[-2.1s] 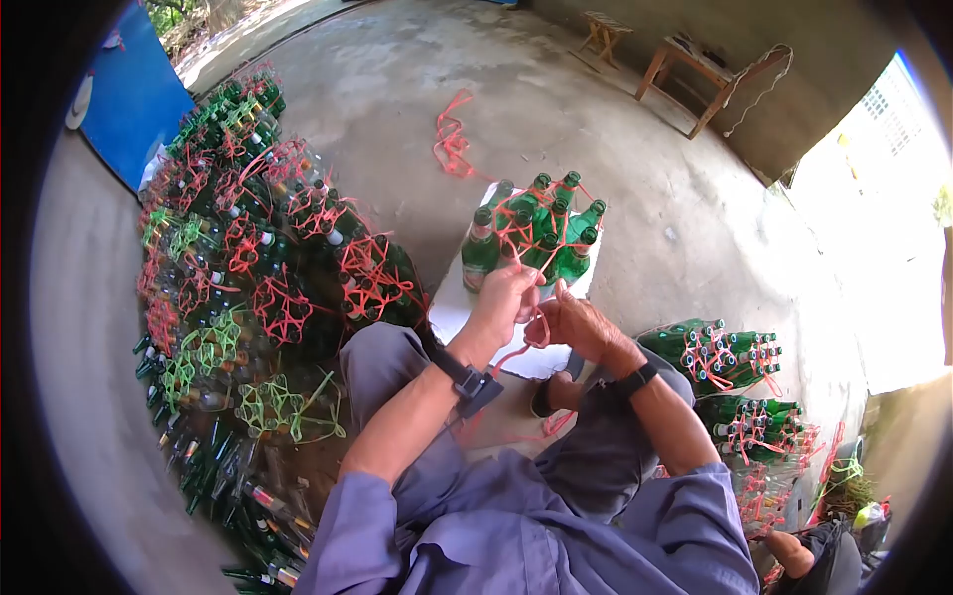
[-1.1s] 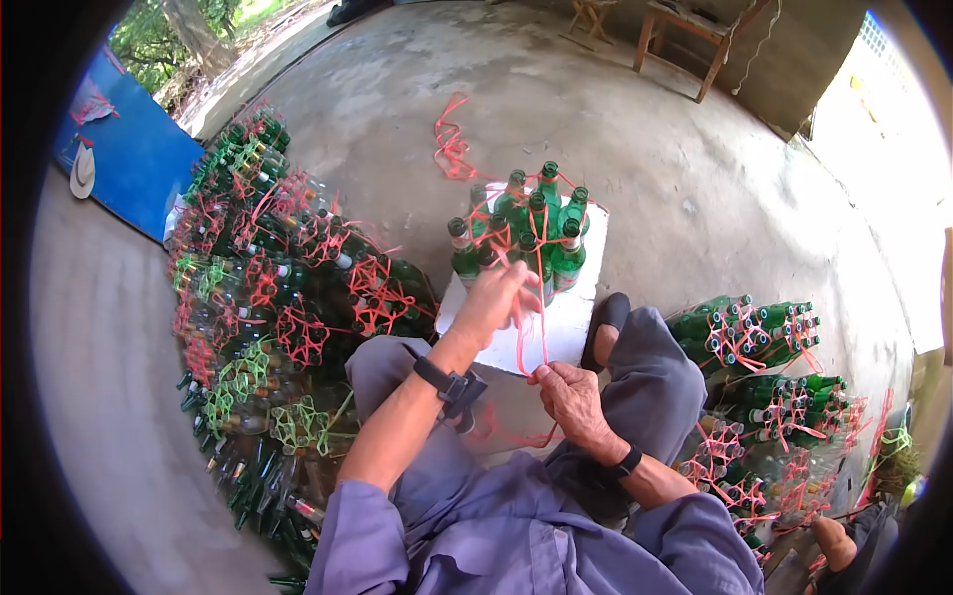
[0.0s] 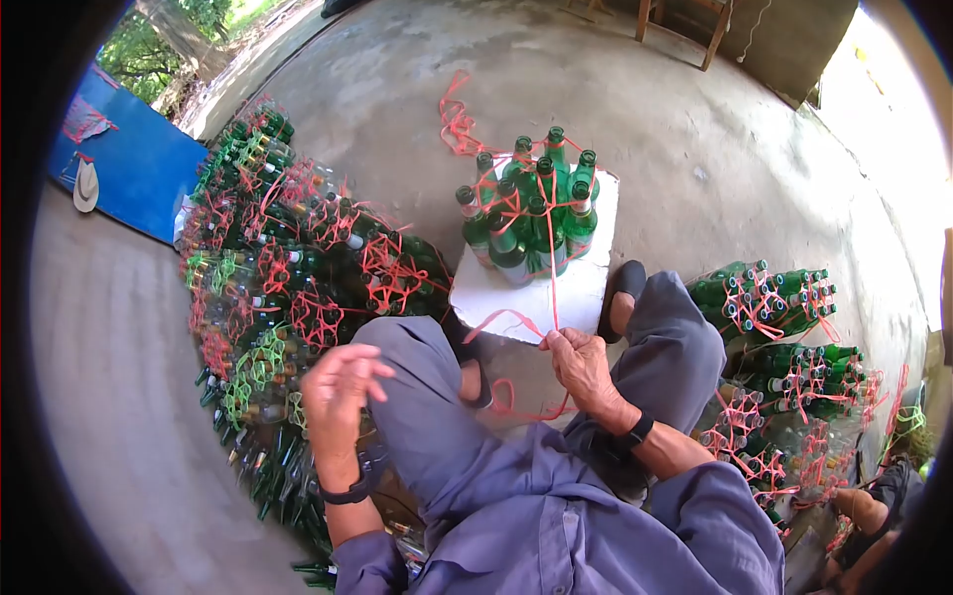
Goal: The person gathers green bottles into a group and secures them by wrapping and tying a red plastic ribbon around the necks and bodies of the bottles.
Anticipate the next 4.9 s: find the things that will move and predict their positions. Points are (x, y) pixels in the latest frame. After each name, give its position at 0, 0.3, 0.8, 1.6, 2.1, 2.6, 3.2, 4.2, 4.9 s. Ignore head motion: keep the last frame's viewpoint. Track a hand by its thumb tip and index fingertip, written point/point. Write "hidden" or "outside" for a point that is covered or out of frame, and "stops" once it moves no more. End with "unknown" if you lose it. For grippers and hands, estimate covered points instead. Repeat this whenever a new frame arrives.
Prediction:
red plastic ribbon: (554, 305) (550, 306) (545, 291) (537, 287) (540, 290) (533, 298) (543, 297) (550, 300) (566, 298)
left hand: (362, 359)/(373, 354) (518, 351)/(522, 336) (540, 315)/(554, 315) (528, 309)/(535, 320) (533, 317)/(539, 331) (535, 319)/(543, 322) (544, 330)/(552, 348) (551, 332)/(560, 351) (560, 346)/(574, 356)
right hand: (553, 334)/(544, 353) (545, 335)/(539, 352) (535, 338)/(539, 347) (556, 302)/(524, 323) (553, 304)/(543, 303) (585, 254)/(576, 249) (531, 247)/(521, 231) (540, 268)/(530, 301) (561, 249)/(556, 252)

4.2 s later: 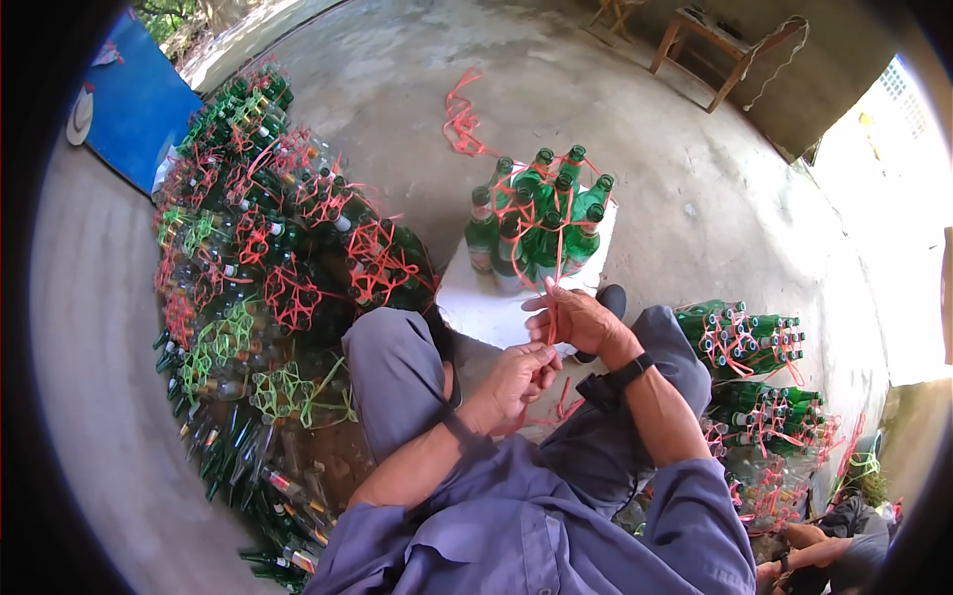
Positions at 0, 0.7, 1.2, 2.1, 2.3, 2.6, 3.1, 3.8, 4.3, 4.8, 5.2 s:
left hand: (550, 347)/(556, 366) (556, 361)/(568, 373) (564, 368)/(572, 376) (560, 365)/(567, 379) (557, 365)/(566, 379) (555, 366)/(565, 378) (559, 369)/(568, 379) (562, 368)/(572, 382) (564, 373)/(572, 384) (566, 371)/(576, 384) (571, 373)/(580, 385)
right hand: (548, 282)/(529, 313) (568, 266)/(562, 269) (567, 251)/(553, 253) (561, 249)/(557, 243) (558, 250)/(553, 246) (551, 255)/(554, 249) (563, 254)/(579, 241) (571, 250)/(572, 261) (563, 243)/(557, 248) (555, 249)/(554, 244) (558, 249)/(552, 243)

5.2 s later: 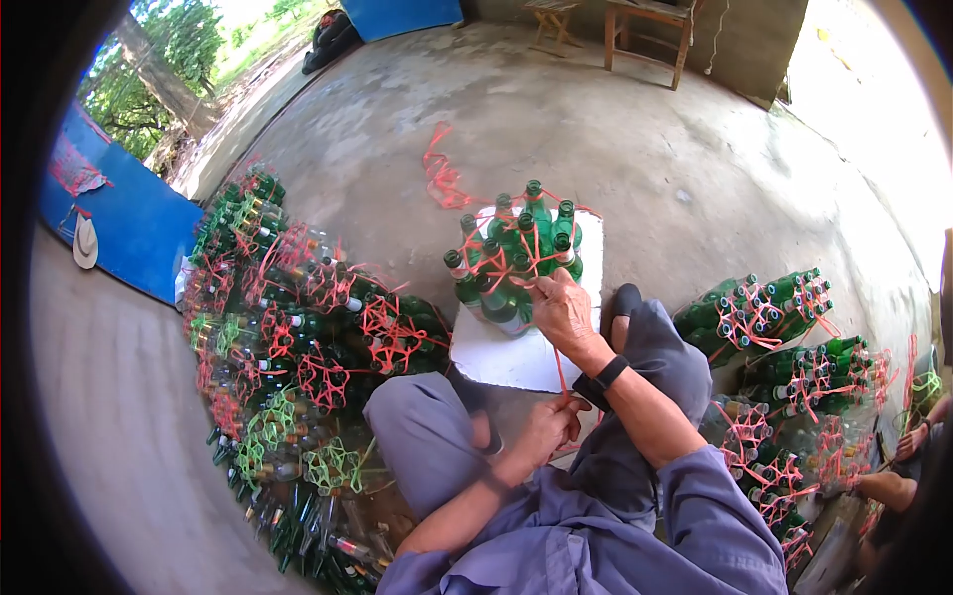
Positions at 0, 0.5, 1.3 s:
right hand: (534, 287)/(526, 283) (542, 288)/(555, 278) (543, 285)/(556, 299)

